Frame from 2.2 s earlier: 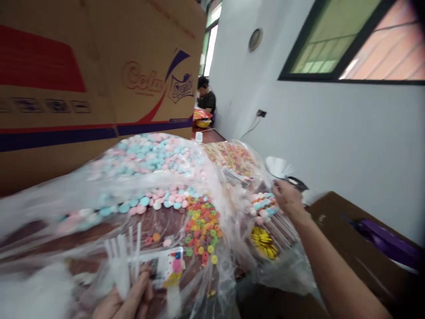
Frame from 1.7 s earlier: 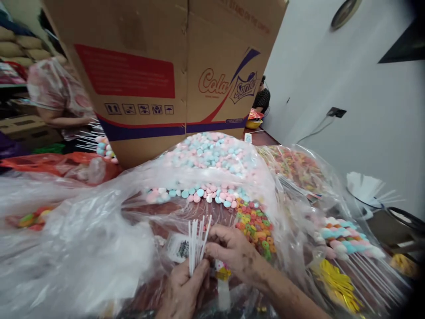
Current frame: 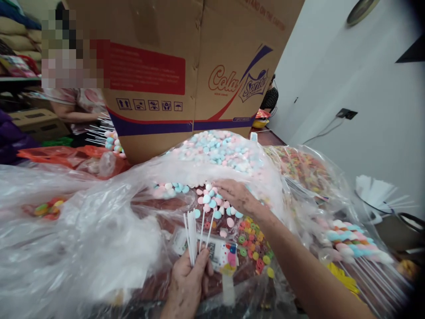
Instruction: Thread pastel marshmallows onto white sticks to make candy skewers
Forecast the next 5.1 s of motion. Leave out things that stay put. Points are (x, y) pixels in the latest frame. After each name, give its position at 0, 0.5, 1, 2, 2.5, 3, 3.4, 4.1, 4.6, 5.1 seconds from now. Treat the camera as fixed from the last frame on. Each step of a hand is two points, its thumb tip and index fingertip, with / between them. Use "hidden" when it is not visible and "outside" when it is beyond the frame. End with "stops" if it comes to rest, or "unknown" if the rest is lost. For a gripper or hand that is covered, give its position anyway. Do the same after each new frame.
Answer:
bunch of white sticks: (191, 237) (193, 237) (193, 236) (195, 237) (195, 236) (195, 236) (195, 236) (196, 236) (207, 238) (207, 238)
candy skewer: (210, 229) (211, 233) (212, 229) (213, 231) (213, 229) (213, 229) (213, 229) (215, 231) (223, 234) (223, 233)
left hand: (209, 245)/(209, 269) (213, 247)/(210, 271) (213, 247)/(210, 271) (213, 248)/(210, 271) (213, 248)/(210, 272) (214, 248)/(211, 272) (214, 248)/(210, 272) (214, 248)/(211, 273) (216, 254)/(217, 273) (215, 253)/(214, 274)
right hand: (219, 190)/(212, 188) (230, 221)/(229, 227) (222, 218)/(214, 220) (230, 227)/(229, 227) (237, 219)/(234, 219) (233, 223)/(229, 226) (236, 219)/(233, 220) (232, 223)/(228, 228) (234, 211)/(232, 205) (235, 209)/(232, 202)

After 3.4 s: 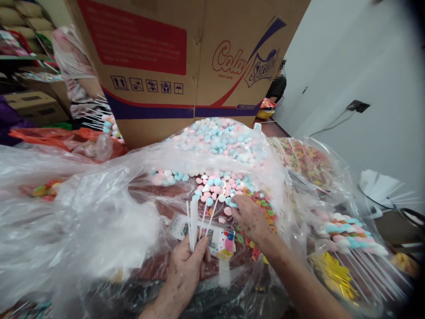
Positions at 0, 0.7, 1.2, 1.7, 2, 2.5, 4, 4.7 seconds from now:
bunch of white sticks: (193, 222) (195, 223) (206, 225) (206, 225) (206, 224) (203, 226) (201, 226) (207, 227)
candy skewer: (212, 216) (213, 218) (221, 222) (222, 221) (220, 221) (217, 225) (216, 224) (222, 227)
pink marshmallow: hidden hidden (233, 202) (233, 201) (229, 205) hidden (215, 228) (220, 231)
blue marshmallow: hidden hidden hidden hidden (232, 200) (222, 215) (217, 222) (222, 226)
left hand: (212, 234)/(207, 256) (212, 235)/(208, 257) (213, 240)/(214, 257) (213, 240)/(211, 258) (212, 240)/(211, 257) (211, 240)/(213, 248) (211, 239)/(213, 249) (213, 241)/(217, 248)
right hand: (235, 208)/(232, 209) (231, 211)/(227, 216) (233, 199)/(232, 194) (235, 198)/(232, 192) (233, 205)/(228, 197) (225, 221)/(214, 212) (250, 213)/(246, 216) (235, 207)/(233, 202)

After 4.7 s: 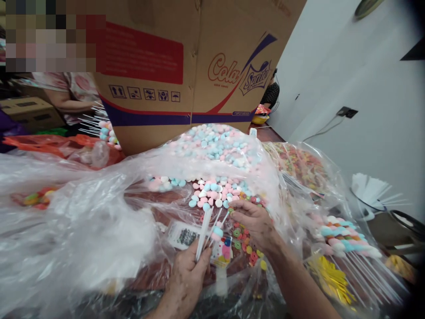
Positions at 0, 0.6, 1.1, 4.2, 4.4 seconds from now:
bunch of white sticks: (203, 233) (204, 232) (197, 230) hidden (194, 231)
right hand: (230, 212)/(229, 207) (229, 218)/(223, 214) (245, 204)/(238, 201) (229, 212)/(223, 210) (227, 214)/(221, 213)

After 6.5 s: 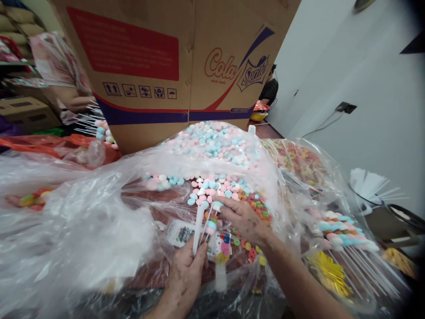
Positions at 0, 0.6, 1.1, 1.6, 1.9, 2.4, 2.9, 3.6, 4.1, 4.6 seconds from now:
red gummy ring: hidden hidden hidden hidden hidden (232, 209) (225, 207) (214, 210) stops
left hand: (207, 242)/(210, 245) (205, 242)/(205, 254) (205, 243)/(204, 258) unknown
right hand: (222, 209)/(211, 201) (215, 226)/(201, 222) (243, 211)/(240, 217) (241, 214)/(238, 218) (238, 219)/(237, 224) (230, 213)/(232, 213) (224, 211)/(223, 204) (235, 201)/(226, 193) (226, 198)/(227, 200) (235, 206)/(229, 207)

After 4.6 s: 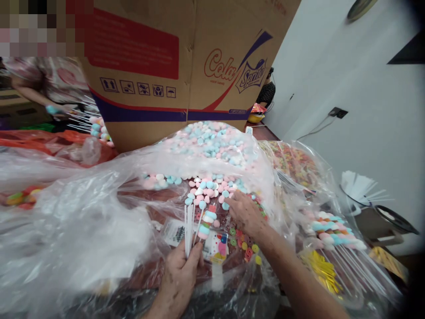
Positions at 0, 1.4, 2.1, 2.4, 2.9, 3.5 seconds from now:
red gummy ring: (212, 209) (216, 211) (219, 213) (217, 212) hidden hidden
left hand: (202, 241)/(200, 259) (205, 243)/(205, 251) (205, 245)/(204, 263) (204, 245)/(206, 256) (204, 243)/(204, 256) (203, 242)/(201, 257)
right hand: (232, 207)/(226, 207) (229, 213)/(223, 210) (226, 205)/(224, 199) (223, 207)/(217, 197) (224, 213)/(212, 204) (220, 224)/(210, 206)

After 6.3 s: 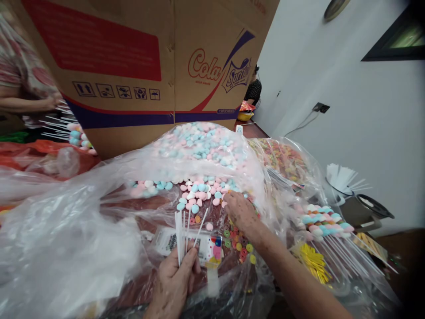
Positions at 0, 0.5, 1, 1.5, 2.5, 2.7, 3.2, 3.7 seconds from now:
right hand: (229, 205)/(224, 205) (222, 205)/(216, 207) (218, 202)/(212, 204) (214, 212)/(209, 214) (220, 203)/(211, 202) (217, 206)/(211, 209) (219, 204)/(215, 206) (218, 208)/(212, 212)

